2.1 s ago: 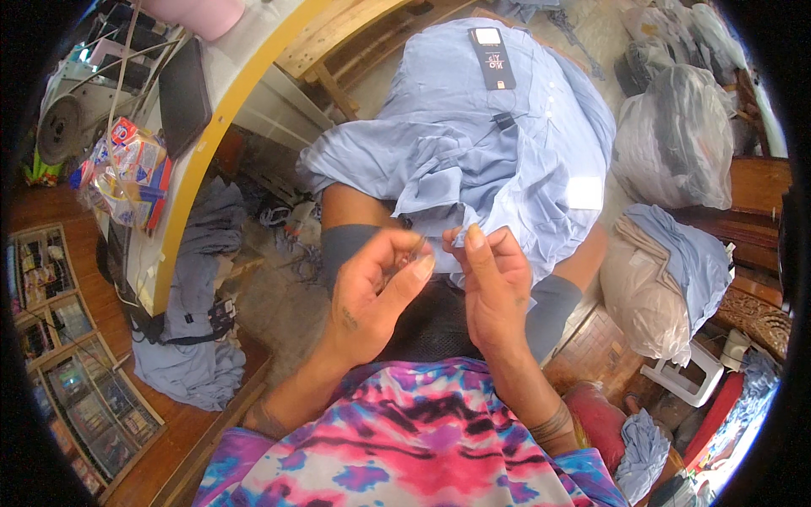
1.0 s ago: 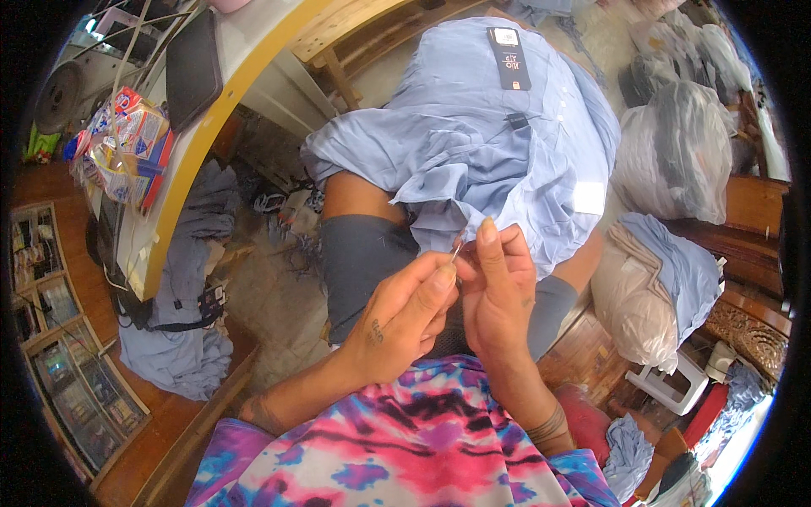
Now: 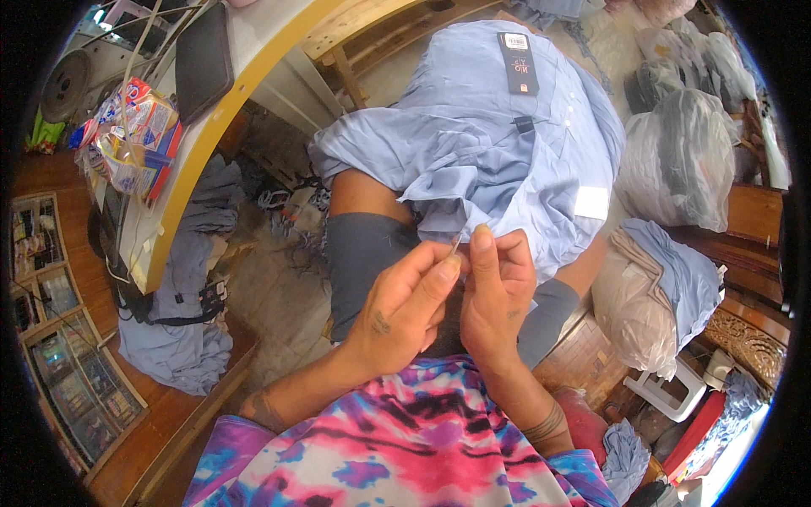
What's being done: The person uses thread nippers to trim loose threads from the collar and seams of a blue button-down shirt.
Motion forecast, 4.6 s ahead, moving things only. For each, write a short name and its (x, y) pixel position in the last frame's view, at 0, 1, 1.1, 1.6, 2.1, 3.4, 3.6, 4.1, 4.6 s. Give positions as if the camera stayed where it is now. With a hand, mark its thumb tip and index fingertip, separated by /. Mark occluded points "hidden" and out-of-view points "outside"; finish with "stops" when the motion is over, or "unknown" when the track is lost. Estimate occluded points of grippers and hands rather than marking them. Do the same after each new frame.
light blue button-down shirt: (479, 167) (478, 169) (479, 168) (494, 172) (524, 187) (518, 148) (514, 147) (506, 143) (504, 143)
red-handled thread nippers: (452, 251) (419, 241) (409, 233) (428, 271) (558, 112) (486, 174) (478, 177) (482, 250) (482, 251)
left hand: (447, 261)/(466, 271) (453, 240)/(449, 240) (444, 234)/(444, 243) (459, 267)/(451, 270) (574, 123)/(569, 109) (517, 193)/(505, 182) (510, 189)/(498, 185) (481, 227)/(507, 250) (484, 227)/(508, 254)
right hand: (482, 235)/(480, 252) (486, 240)/(478, 254) (490, 237)/(479, 247) (511, 235)/(494, 240) (557, 245)/(560, 237) (512, 233)/(500, 228) (517, 215)/(496, 212) stops

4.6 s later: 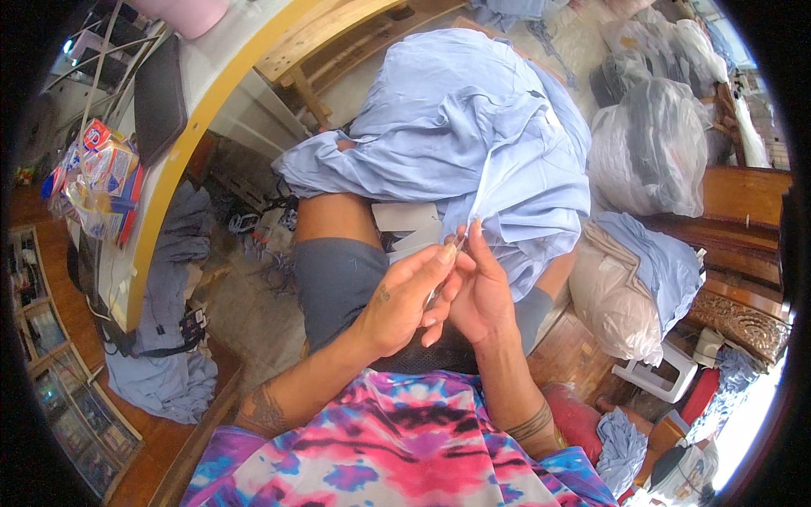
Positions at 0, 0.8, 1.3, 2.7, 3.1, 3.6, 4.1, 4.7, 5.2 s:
light blue button-down shirt: (461, 157) (458, 155) (458, 154) (453, 156) (452, 155) (451, 155) stops
left hand: (443, 247)/(471, 271) (431, 239)/(454, 261) (435, 251)/(459, 269) (438, 253)/(449, 276) (450, 272)/(447, 264) (448, 275)/(439, 257) (447, 272)/(438, 254) stops
right hand: (483, 226)/(453, 231) (465, 232)/(449, 248) (471, 238)/(454, 248) (477, 237)/(458, 250) stops

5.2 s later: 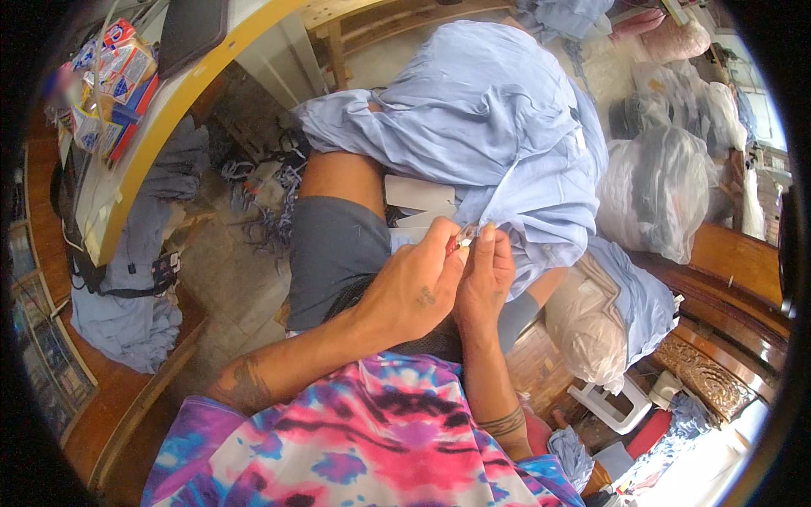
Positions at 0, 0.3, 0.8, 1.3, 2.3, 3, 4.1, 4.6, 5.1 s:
light blue button-down shirt: (476, 144) (476, 142) (477, 144) (476, 143) (484, 145) (491, 147) stops
left hand: (458, 252)/(450, 242) (460, 249)/(452, 241) (459, 251)/(452, 245) (461, 249)/(454, 244) (465, 234)/(457, 231) (465, 228)/(458, 229) (453, 225)/(467, 255) (456, 231)/(461, 259) (457, 233)/(462, 261)
right hand: (490, 232)/(471, 241) (488, 232)/(471, 242) (490, 230)/(470, 240) (490, 229)/(471, 238) (496, 227)/(469, 213) (484, 219)/(463, 228) (475, 229)/(458, 231) (472, 234)/(457, 229) (474, 236)/(461, 228)

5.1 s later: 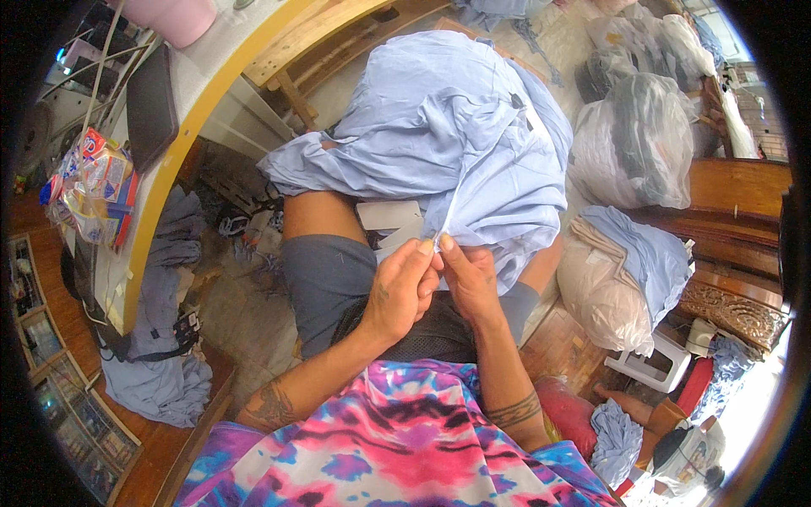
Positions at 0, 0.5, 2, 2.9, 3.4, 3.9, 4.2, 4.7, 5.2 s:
light blue button-down shirt: (444, 156) (444, 157) (446, 157) (449, 159) (458, 158) (462, 159) (464, 158) stops
red-handled thread nippers: (431, 251) (433, 248) (433, 254) (414, 249) (429, 249) (426, 234) (428, 221) stops
left hand: (423, 243)/(436, 267) (426, 248)/(440, 268) (425, 250)/(437, 271) (425, 233)/(435, 241) (429, 223)/(437, 233) (423, 203)/(430, 216) (426, 187)/(435, 199) (437, 196)/(446, 207) (434, 189)/(436, 208)
right hand: (445, 241)/(433, 236) (448, 243)/(435, 246) (449, 248)/(436, 246) (441, 260)/(434, 257) (443, 261)/(438, 257) (432, 251)/(422, 247) (437, 257)/(425, 256) (458, 203)/(441, 204) (452, 210)/(451, 214)

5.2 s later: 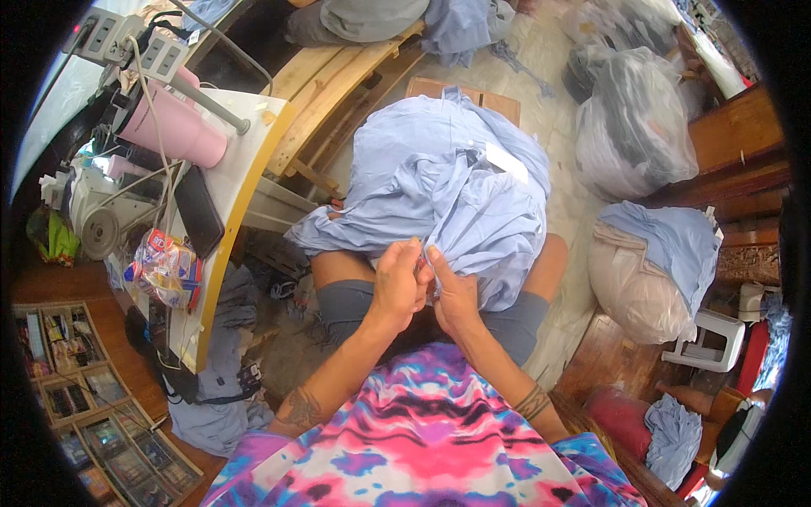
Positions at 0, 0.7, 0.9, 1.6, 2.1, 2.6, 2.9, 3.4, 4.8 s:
light blue button-down shirt: (438, 208) (438, 208) (439, 208) (436, 210) (440, 209) (437, 210) (439, 211) (437, 212) (402, 201)
red-handled thread nippers: (418, 264) (416, 256) (416, 257) (417, 248) (414, 256) (414, 254) (411, 255) (403, 242) (299, 328)
left hand: (412, 239)/(419, 253) (413, 240)/(418, 252) (414, 239)/(419, 251) (412, 225)/(417, 238) (412, 227)/(421, 238) (411, 228)/(418, 240) (407, 231)/(414, 248) (411, 237)/(411, 243) (310, 321)/(313, 324)
right hand: (433, 252)/(436, 255) (435, 259)/(439, 251) (436, 261)/(439, 254) (442, 281)/(444, 279) (445, 230)/(421, 236) (432, 238)/(431, 250) (435, 245)/(438, 257) (445, 241)/(434, 254) (204, 223)/(221, 178)

